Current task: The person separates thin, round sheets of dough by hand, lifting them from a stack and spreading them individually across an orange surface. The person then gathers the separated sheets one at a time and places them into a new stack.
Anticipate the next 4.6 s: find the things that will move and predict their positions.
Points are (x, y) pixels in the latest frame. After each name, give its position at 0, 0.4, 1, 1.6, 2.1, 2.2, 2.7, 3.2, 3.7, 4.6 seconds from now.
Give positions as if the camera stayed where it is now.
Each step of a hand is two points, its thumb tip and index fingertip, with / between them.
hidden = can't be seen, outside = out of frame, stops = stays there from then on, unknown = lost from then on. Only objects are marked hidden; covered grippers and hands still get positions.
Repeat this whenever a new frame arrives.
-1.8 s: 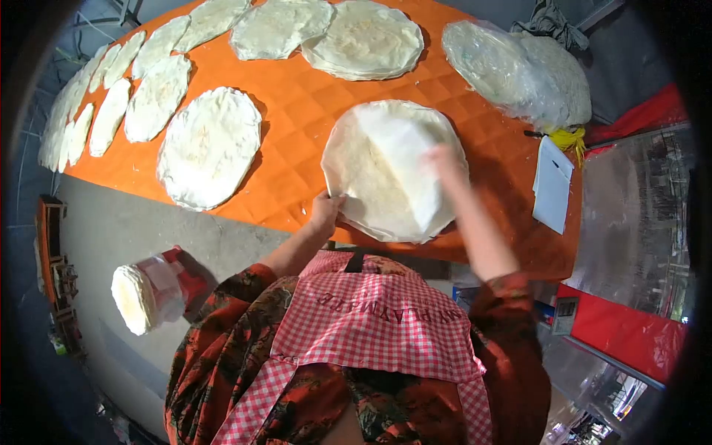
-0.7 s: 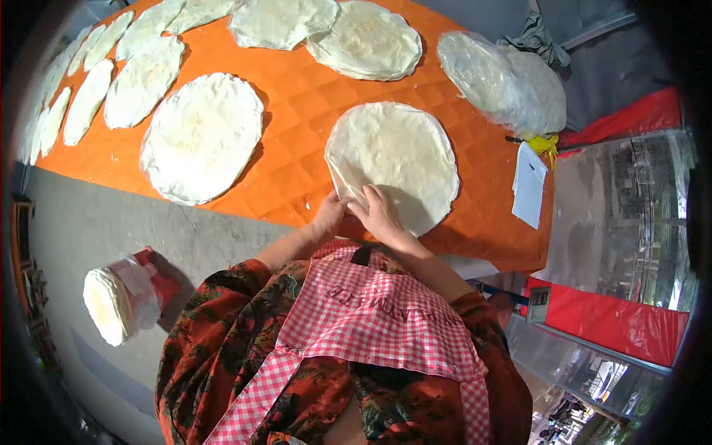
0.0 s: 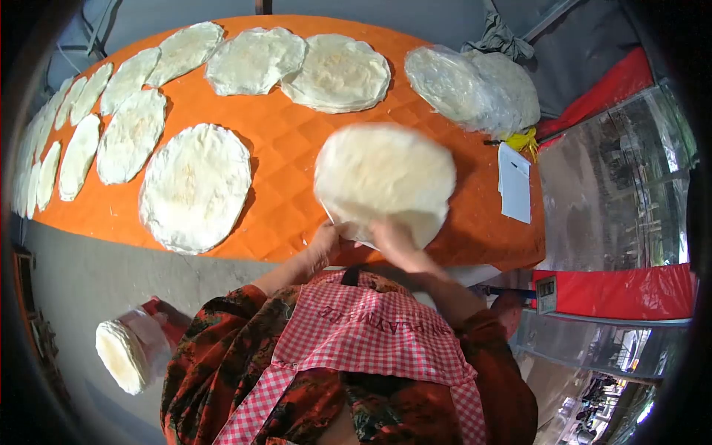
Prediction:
thin stack of round dough sheets: (385, 180) (408, 151) (462, 185) (433, 190) stops
thick stack of round dough sheets: (336, 73) (336, 73) (336, 73) (336, 71) (314, 8) (306, 5) (295, 141) (301, 141) (294, 141) (301, 142)
left hand: (348, 224)/(354, 220) (357, 206)/(361, 203) (306, 176)/(308, 170) (314, 182)/(315, 170) (312, 180)/(310, 173) (308, 168)/(313, 168) (252, 170)/(273, 166) (275, 181)/(277, 166) (268, 180)/(272, 166) (282, 178)/(278, 168)
right hand: (378, 225)/(378, 224) (438, 159)/(436, 157) (517, 207)/(520, 204) (372, 79)/(374, 85) outside outside (347, 168)/(358, 146) (313, 177)/(311, 169) (304, 180)/(302, 175) (308, 176)/(316, 173)

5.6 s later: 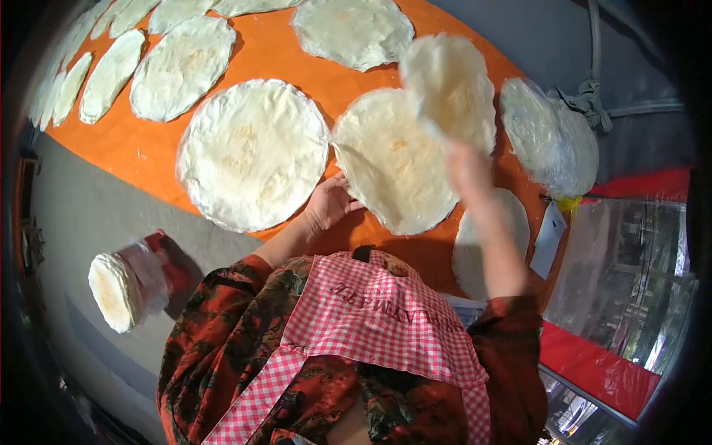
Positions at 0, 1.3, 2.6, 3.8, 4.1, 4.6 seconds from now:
thick stack of round dough sheets: (414, 142) (403, 155) (403, 156) (402, 162) (413, 160) (419, 144)
left hand: (347, 176)/(362, 169) (368, 183)/(356, 171) (363, 176)/(358, 165) (355, 177)/(354, 174) (336, 173)/(351, 176) (349, 172)/(355, 172)
right hand: (450, 151)/(447, 152) (377, 203)/(388, 181) (375, 180)/(377, 177) (618, 94)/(613, 87) (440, 167)/(439, 154) (417, 157)/(411, 148)

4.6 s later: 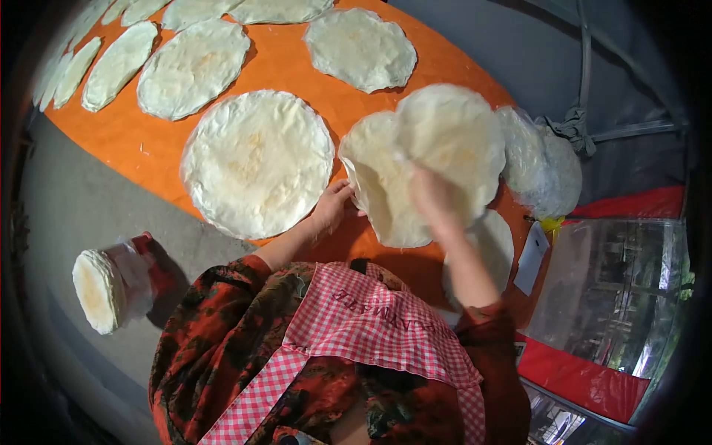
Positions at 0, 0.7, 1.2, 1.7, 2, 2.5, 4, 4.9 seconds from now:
thick stack of round dough sheets: (421, 165) (401, 174) (397, 176) (403, 174) (405, 174) (406, 174) (409, 177) (524, 97)
left hand: (354, 187)/(358, 187) (364, 189)/(363, 183) (355, 189)/(356, 187) (345, 182)/(350, 184) (351, 180)/(354, 180) (355, 180)/(356, 178) (368, 222)/(361, 215) (367, 215)/(367, 209)
right hand: (419, 177)/(414, 168) (365, 190)/(374, 185) (556, 113)/(553, 110) (384, 195)/(382, 196) (389, 197)/(388, 196) (375, 208)/(383, 200) (403, 200)/(400, 188) (550, 88)/(542, 79)

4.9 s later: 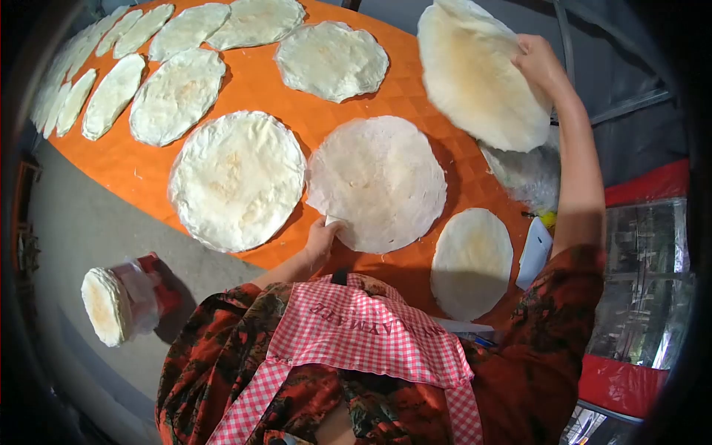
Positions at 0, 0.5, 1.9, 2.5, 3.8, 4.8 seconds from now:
thick stack of round dough sheets: (483, 78) (379, 177) (374, 185) stops
left hand: (341, 223)/(342, 218) (327, 209)/(344, 210) (333, 219)/(343, 216) (335, 223)/(340, 216) (334, 218)/(341, 215) (338, 226)/(344, 217)
right hand: (507, 61)/(498, 54) (379, 209)/(377, 206) (345, 231)/(359, 203) (429, 161)/(421, 157) (367, 226)/(363, 214) (345, 237)/(359, 213)

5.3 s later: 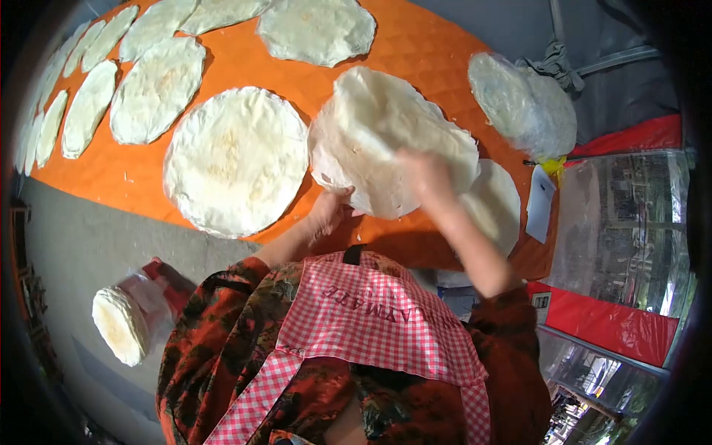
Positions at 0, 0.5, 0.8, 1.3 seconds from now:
thick stack of round dough sheets: (398, 140) (386, 135) (412, 110) (382, 166)
left hand: (351, 188)/(358, 185) (353, 188)/(363, 181) (333, 163)/(345, 161) (336, 186)/(334, 179)
right hand: (409, 166)/(400, 156) (395, 171)/(393, 167) (499, 88)/(488, 71) (435, 180)/(434, 175)

